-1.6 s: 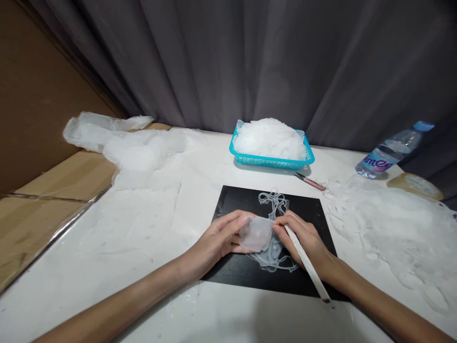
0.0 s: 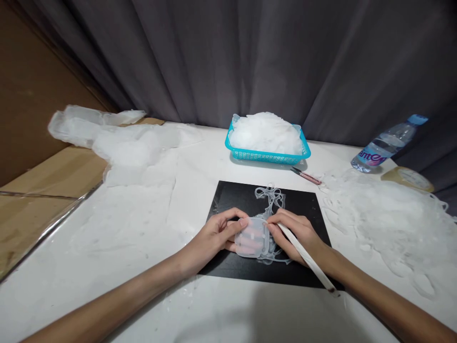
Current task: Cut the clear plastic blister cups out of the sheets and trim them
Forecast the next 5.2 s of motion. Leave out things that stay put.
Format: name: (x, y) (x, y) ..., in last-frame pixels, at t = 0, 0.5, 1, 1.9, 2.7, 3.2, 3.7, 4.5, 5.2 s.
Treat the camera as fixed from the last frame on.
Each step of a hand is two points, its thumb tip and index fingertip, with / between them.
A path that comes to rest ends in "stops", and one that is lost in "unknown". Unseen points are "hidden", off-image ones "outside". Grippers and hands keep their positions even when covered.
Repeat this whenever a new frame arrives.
white-handled craft knife: (305, 256) (299, 257) (304, 253) (291, 245) (292, 247) (298, 228) (323, 225) (286, 252) (284, 258)
clear plastic blister cup: (251, 237) (247, 230) (234, 225) hidden hidden hidden hidden hidden hidden
clear plastic blister cup: (264, 234) (264, 234) (264, 234) (264, 234) (264, 234) (247, 208) (247, 208) (242, 222) (240, 224)
stringy clear plastic sheet offcut: (271, 219) (271, 219) (271, 219) (271, 219) (271, 219) (267, 220) (267, 222) (267, 204) (269, 207)
left hand: (252, 219)/(252, 227) (245, 209)/(244, 221) (242, 212)/(232, 218) (240, 138)/(235, 127) (254, 213)/(250, 218) (235, 203)/(242, 206) (249, 223)/(251, 202) (246, 232)/(254, 226) (245, 242)/(254, 235)
right hand: (272, 227)/(266, 229) (265, 231)/(264, 228) (274, 209)/(279, 222) (269, 217)/(272, 230) (281, 210)/(277, 209) (289, 205)/(288, 194) (287, 195)/(276, 184) (253, 249)/(257, 247) (251, 247)/(254, 246)

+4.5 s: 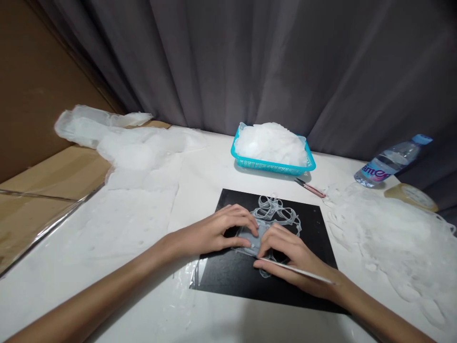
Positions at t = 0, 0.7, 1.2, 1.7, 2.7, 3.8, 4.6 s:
white-handled craft knife: (295, 270) (292, 275) (290, 293) (293, 291) (301, 293) (291, 295) (288, 286)
clear plastic blister cup: (254, 237) (252, 238) (257, 237) (258, 237) (256, 242) (256, 240) (260, 229)
left hand: (253, 245)/(261, 239) (250, 255)/(260, 248) (253, 255)/(261, 245) (250, 256)/(262, 245) (250, 259)/(261, 246) (250, 257)/(262, 244) (263, 237)/(254, 251)
right hand: (259, 264)/(263, 262) (257, 261)/(259, 260) (255, 259)/(261, 261) (256, 259)/(262, 261) (261, 261)/(266, 265) (254, 261)/(263, 263) (261, 245)/(262, 238)

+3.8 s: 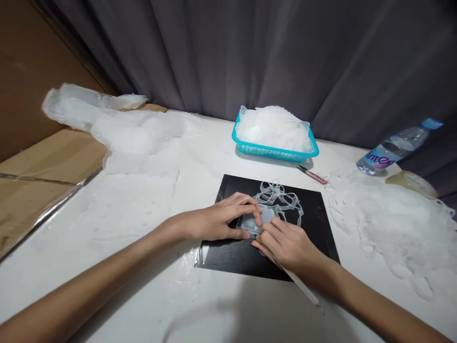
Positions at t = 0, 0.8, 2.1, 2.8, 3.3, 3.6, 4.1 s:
white-handled craft knife: (289, 272) (288, 263) (319, 227) (303, 245) (299, 261) (295, 255) (306, 228)
clear plastic blister cup: (257, 221) (259, 211) (269, 199) (254, 209) (253, 217) (237, 193) (249, 208)
stringy clear plastic sheet offcut: (278, 203) (275, 200) (267, 203) (273, 192) (270, 196) (269, 200) (271, 206)
left hand: (250, 238)/(262, 226) (264, 219)/(254, 233) (254, 219)/(235, 208) (261, 211)/(258, 213) (264, 211)/(262, 217) (242, 176)/(239, 185) (262, 203)/(246, 196)
right hand: (254, 242)/(263, 244) (261, 227)/(263, 221) (280, 207)/(276, 207) (269, 215)/(273, 214) (275, 219)/(266, 213) (279, 214)/(276, 219) (282, 203)/(277, 195)

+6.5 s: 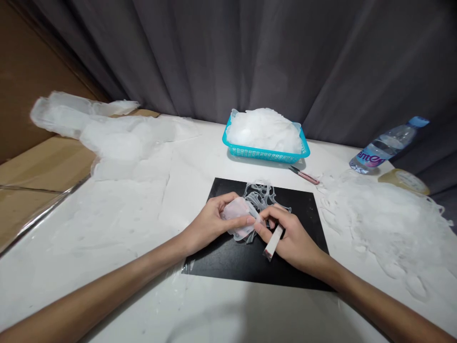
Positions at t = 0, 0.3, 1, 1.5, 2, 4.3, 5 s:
white-handled craft knife: (273, 241) (268, 248) (292, 245) (273, 243) (268, 247) (380, 171) (279, 243)
clear plastic blister cup: (239, 217) (239, 218) (228, 215) (233, 225) (233, 227) (233, 220) (239, 225)
left hand: (256, 220)/(245, 216) (252, 220)/(245, 215) (240, 215)/(237, 221) (248, 222)/(245, 224) (249, 226)/(243, 234) (230, 187)/(253, 217) (227, 183)/(261, 213)
right hand: (256, 225)/(262, 230) (259, 229)/(263, 235) (273, 216)/(270, 216) (252, 223)/(249, 218) (252, 233)/(254, 238) (368, 171)/(363, 169) (260, 220)/(261, 223)

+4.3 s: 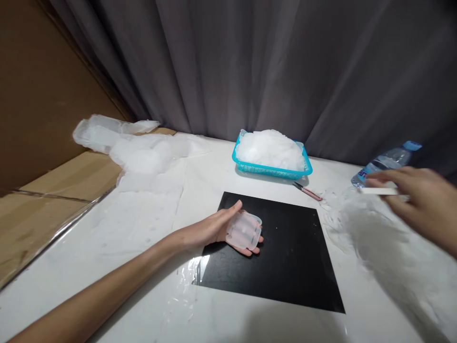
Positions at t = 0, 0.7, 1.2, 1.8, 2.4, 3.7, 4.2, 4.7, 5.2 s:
white-handled craft knife: (378, 191) (287, 256) (292, 251) (295, 272) (289, 292) (287, 256) (280, 272) (281, 272) (286, 278)
clear plastic blister cup: (244, 232) (250, 236) (253, 239) (254, 238) (258, 234) (258, 230) (259, 220) (257, 224) (258, 226)
left hand: (242, 201)/(261, 229) (240, 197)/(270, 226) (245, 203)/(274, 228) (254, 218)/(273, 229) (261, 237)/(265, 239) (259, 230)/(264, 225) (255, 214)/(248, 223) (257, 216)/(252, 226) (259, 218)/(262, 238)
right hand: (368, 190)/(363, 187) (269, 232)/(269, 235) (270, 227)/(273, 239) (272, 239)/(270, 237) (274, 245)/(272, 248) (276, 223)/(276, 227) (272, 238)/(268, 233) (273, 237)/(269, 235) (275, 238)/(270, 237)

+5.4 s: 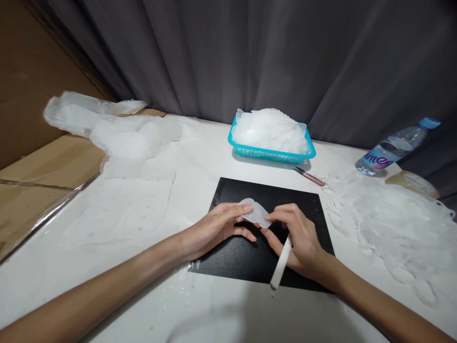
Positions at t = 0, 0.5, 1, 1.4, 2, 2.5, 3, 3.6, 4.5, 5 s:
white-handled craft knife: (282, 261) (278, 258) (278, 257) (282, 251) (268, 240) (262, 239) (264, 244) (263, 245) (299, 312) (319, 318)
clear plastic blister cup: (255, 212) (258, 210) (260, 211) (255, 223) (234, 164) (262, 125) hidden hidden hidden hidden
uncut clear plastic blister sheet: (127, 212) (127, 212) (127, 212) (127, 212) (127, 212) (127, 212) (127, 212) (108, 225) (175, 237) (205, 243)
left hand: (255, 205)/(262, 223) (262, 245)/(260, 201) (252, 220)/(260, 220) (256, 217)/(249, 222) (243, 147)/(233, 155) (272, 124)/(270, 117) (227, 131)/(224, 126) (154, 176)/(149, 180) (142, 194)/(175, 198) (201, 232)/(201, 203)
right hand: (269, 228)/(267, 220) (272, 221)/(268, 219) (269, 222)/(268, 222) (275, 215)/(272, 215) (266, 210)/(262, 210) (263, 210)/(260, 212) (263, 214)/(259, 216) (263, 216)/(259, 219) (296, 277)/(285, 266) (307, 292)/(300, 278)

